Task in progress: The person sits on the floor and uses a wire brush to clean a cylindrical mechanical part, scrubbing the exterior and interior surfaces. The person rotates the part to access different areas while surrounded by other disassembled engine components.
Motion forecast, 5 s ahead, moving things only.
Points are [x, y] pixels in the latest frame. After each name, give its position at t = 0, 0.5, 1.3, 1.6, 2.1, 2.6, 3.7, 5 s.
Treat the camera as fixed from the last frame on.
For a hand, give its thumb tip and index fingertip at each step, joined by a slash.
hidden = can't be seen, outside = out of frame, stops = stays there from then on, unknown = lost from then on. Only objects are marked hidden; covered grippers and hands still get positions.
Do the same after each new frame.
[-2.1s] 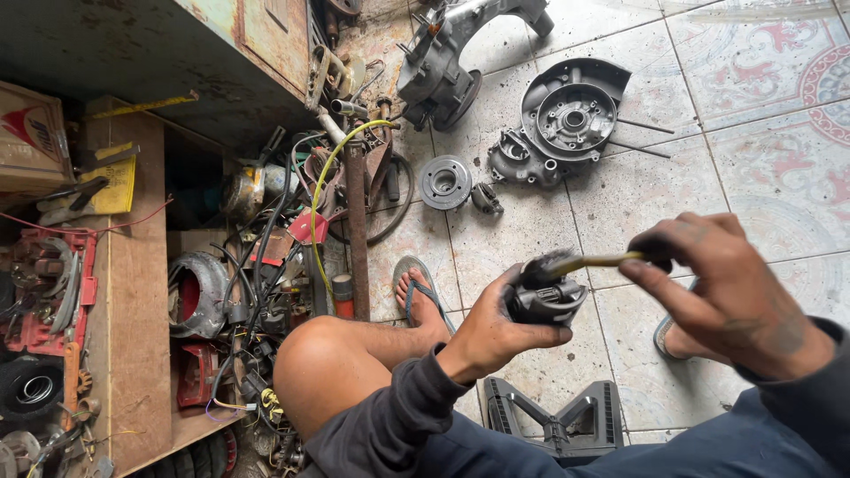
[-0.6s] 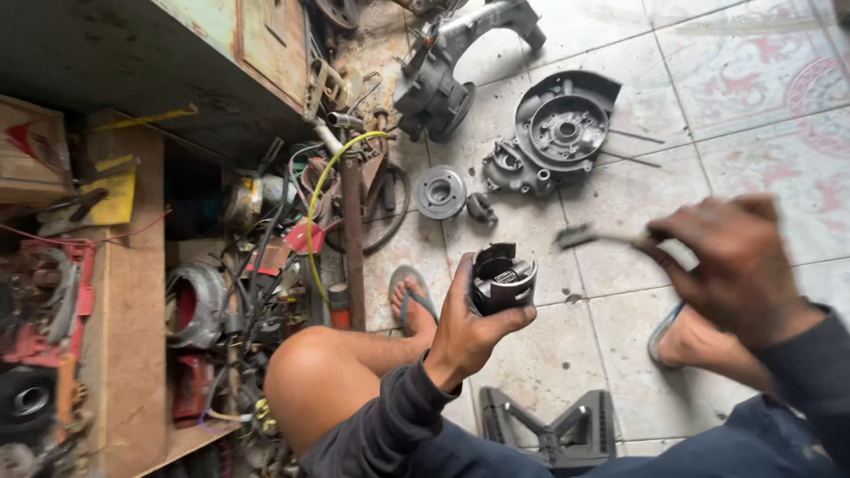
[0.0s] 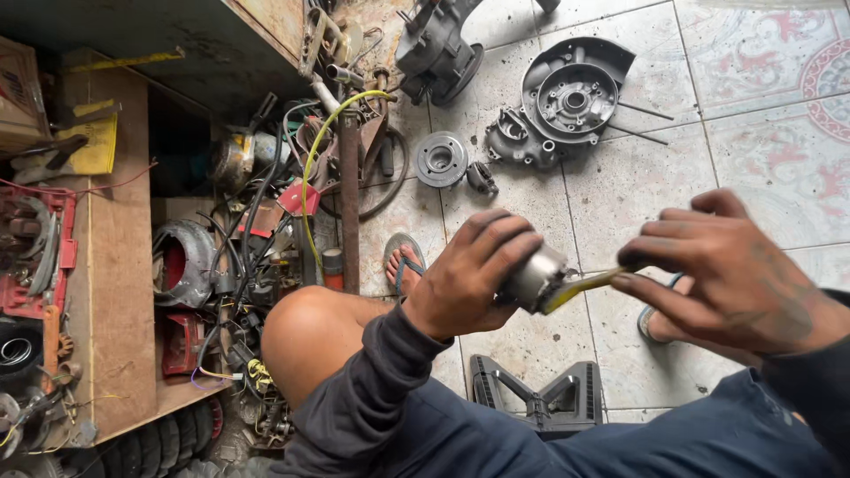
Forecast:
dark metal piston: [534, 275] [535, 283] [529, 274] [526, 268] [479, 244] [479, 187] [513, 133] [523, 154]
yellow-handled wire brush: [614, 276] [614, 277] [635, 269] [756, 154] [723, 152] [740, 97] [652, 89] [610, 143]
left hand: [519, 287]/[538, 237] [524, 289]/[543, 250] [524, 277]/[534, 237] [522, 295]/[523, 229] [513, 303]/[448, 210] [486, 231]/[455, 134] [464, 86]/[514, 60] [467, 130]/[488, 107]
right hand: [613, 291]/[623, 280] [610, 288]/[626, 278] [653, 276]/[649, 265] [770, 157]/[779, 169] [728, 161]/[735, 167] [749, 106]/[743, 112] [655, 85]/[644, 97] [597, 148]/[641, 162]

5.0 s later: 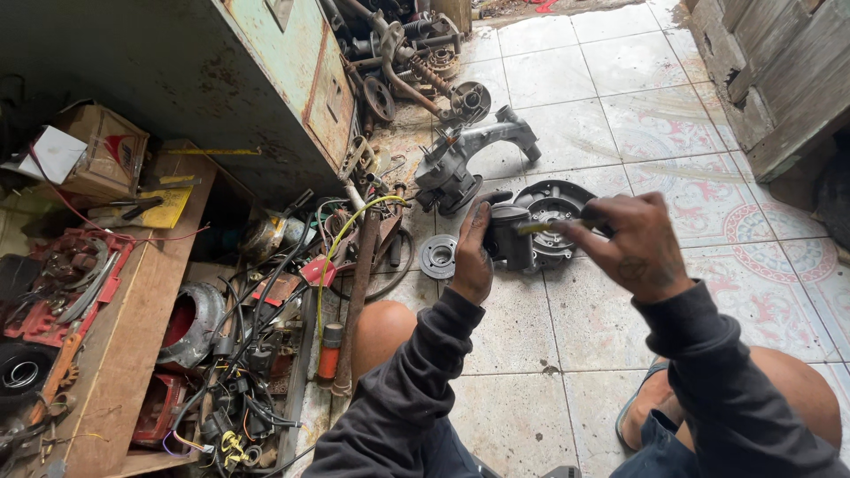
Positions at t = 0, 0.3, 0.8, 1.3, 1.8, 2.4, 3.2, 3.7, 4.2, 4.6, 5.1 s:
dark metal piston: [510, 238] [505, 237] [494, 237] [491, 251] [489, 252] [478, 252] [482, 253] [488, 251] [504, 238] stops
yellow-handled wire brush: [564, 226] [560, 223] [543, 249] [533, 257] [534, 243] [539, 233] [532, 235] [526, 240] [535, 243] [544, 232] [562, 218]
left hand: [471, 216]/[487, 204] [482, 213]/[497, 200] [468, 203]/[493, 193] [467, 213]/[501, 207] [469, 214]/[501, 225] [456, 213]/[497, 221] [458, 216]/[503, 222] [463, 224]/[497, 224] [483, 213]/[492, 218] [474, 210]/[505, 221] [476, 219]/[493, 209]
right hand: [555, 226]/[586, 241] [550, 221]/[578, 230] [533, 257]/[565, 262] [533, 260]/[545, 253] [527, 252]/[559, 243] [532, 237]/[566, 241] [528, 239]/[568, 248] [536, 246]/[548, 249] [550, 243]/[554, 235] [555, 241]/[554, 229] [582, 224]/[571, 212]

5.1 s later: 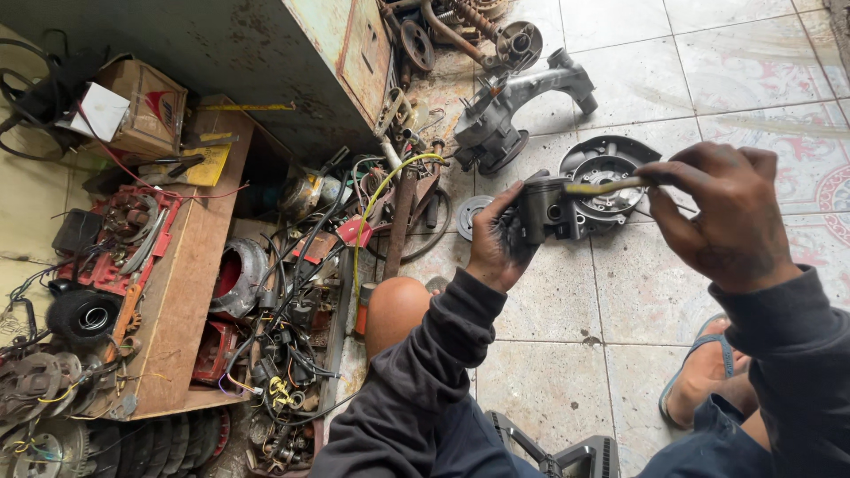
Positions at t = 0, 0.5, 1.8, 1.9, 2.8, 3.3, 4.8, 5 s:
dark metal piston: [546, 208] [559, 211] [549, 213] [550, 210] [533, 214] [527, 214] [530, 211] [522, 212]
yellow-handled wire brush: [624, 185] [629, 180] [618, 193] [627, 179] [586, 207] [585, 205] [591, 207] [599, 193]
left hand: [520, 184]/[540, 172] [530, 178]/[559, 183] [525, 175]/[564, 183] [524, 174]/[558, 183] [506, 175]/[550, 186] [504, 176]/[544, 185] [505, 172]/[556, 182] [498, 174]/[550, 180]
right hand: [649, 192]/[636, 178] [652, 186]/[635, 161] [628, 198]/[626, 178] [641, 183]/[637, 163] [595, 215]/[592, 203] [595, 213]/[594, 201] [601, 218]/[598, 202] [603, 201]/[606, 186]

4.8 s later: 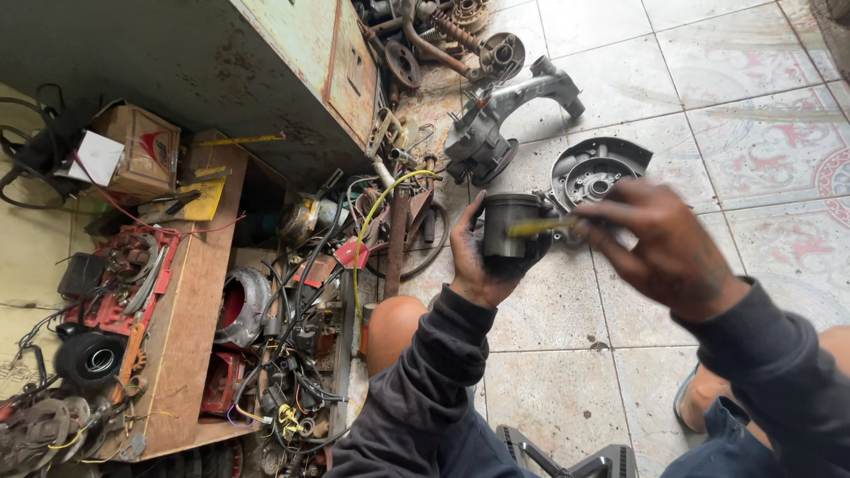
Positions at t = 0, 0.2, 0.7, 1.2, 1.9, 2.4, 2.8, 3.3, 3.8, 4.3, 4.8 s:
dark metal piston: [511, 228] [503, 230] [509, 235] [530, 255] [538, 264] [526, 271] [516, 268] [510, 266] [502, 253] [510, 258] [512, 277]
yellow-handled wire brush: [568, 222] [574, 208] [586, 199] [597, 227] [581, 260] [582, 236] [559, 264] [583, 235] [585, 230] [578, 256] [572, 291]
left hand: [484, 192]/[535, 198] [477, 195]/[528, 196] [470, 199]/[523, 200] [492, 217]/[531, 224] [502, 228]/[547, 233] [491, 228]/[533, 238] [487, 227]/[527, 238] [476, 225]/[518, 231] [464, 217]/[495, 220] [472, 223]/[505, 224] [477, 239]/[523, 247]
right hand: [578, 233]/[575, 216] [579, 216]/[581, 200] [599, 205]/[596, 190] [607, 229]/[589, 219] [585, 272]/[575, 247] [586, 242]/[581, 225] [557, 279]/[547, 265] [588, 243]/[577, 223] [591, 234]/[582, 218] [573, 271]/[562, 262] [573, 302]/[563, 277]

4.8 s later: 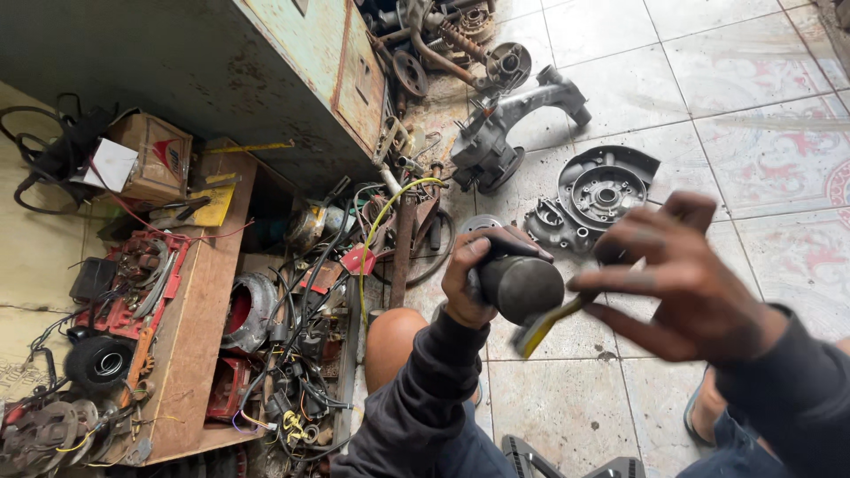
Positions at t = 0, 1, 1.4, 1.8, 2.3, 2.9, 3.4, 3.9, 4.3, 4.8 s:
dark metal piston: [521, 285] [555, 289] [559, 291] [543, 289] [531, 291] [533, 292] [529, 281] [522, 285] [550, 306] [569, 325]
yellow-handled wire brush: [582, 300] [651, 240] [638, 265] [601, 273] [585, 299] [617, 279] [596, 299] [602, 291] [623, 252] [609, 296]
left hand: [486, 246]/[531, 255] [523, 251]/[564, 257] [534, 246]/[573, 260] [489, 235]/[551, 257] [476, 224]/[542, 258] [487, 224]/[547, 259] [488, 218]/[544, 251] [506, 219]/[555, 273] [526, 224]/[593, 256] [543, 230]/[590, 289]
right hand: [582, 311]/[573, 286] [647, 262]/[640, 239] [640, 270]/[633, 256] [600, 284]/[591, 261] [580, 307]/[565, 288] [615, 290]/[604, 270] [595, 306]/[581, 291] [603, 298]/[586, 284] [627, 262]/[612, 245] [611, 306]/[588, 283]

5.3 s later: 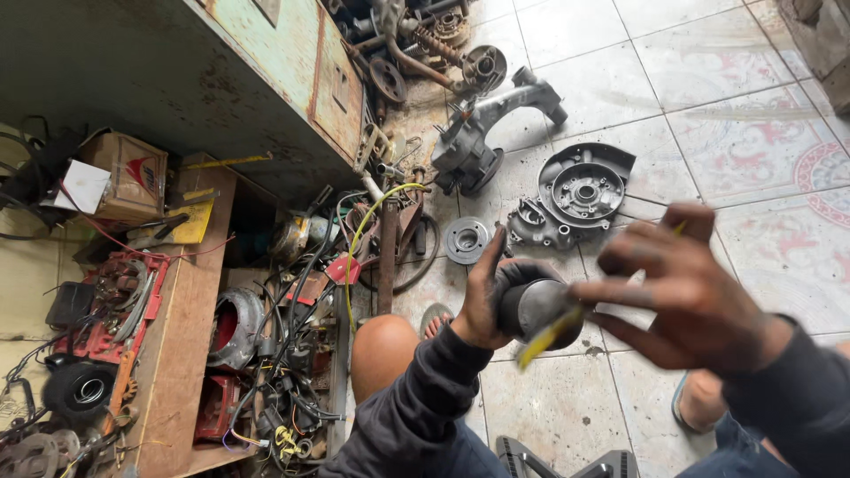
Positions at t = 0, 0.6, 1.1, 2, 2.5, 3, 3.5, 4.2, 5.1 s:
dark metal piston: [538, 312] [536, 323] [577, 340] [527, 285] [548, 297] [557, 299] [570, 324] [571, 353] [564, 353]
yellow-handled wire brush: [584, 304] [644, 196] [695, 168] [618, 230] [627, 260] [647, 246] [628, 240] [591, 289] [624, 270]
left hand: [502, 225]/[560, 284] [467, 268]/[547, 287] [544, 322]/[596, 302] [555, 306]/[526, 251] [573, 313]/[550, 260] [584, 330]/[560, 266] [585, 362]/[574, 289] [573, 393]/[584, 315] [574, 396]/[585, 318]
right hand: [585, 315]/[574, 299] [647, 201]/[651, 195] [705, 170]/[675, 186] [647, 224]/[612, 223] [628, 233]/[622, 247] [648, 210]/[628, 221] [618, 209]/[610, 215] [558, 267]/[546, 273] [610, 259]/[602, 252]

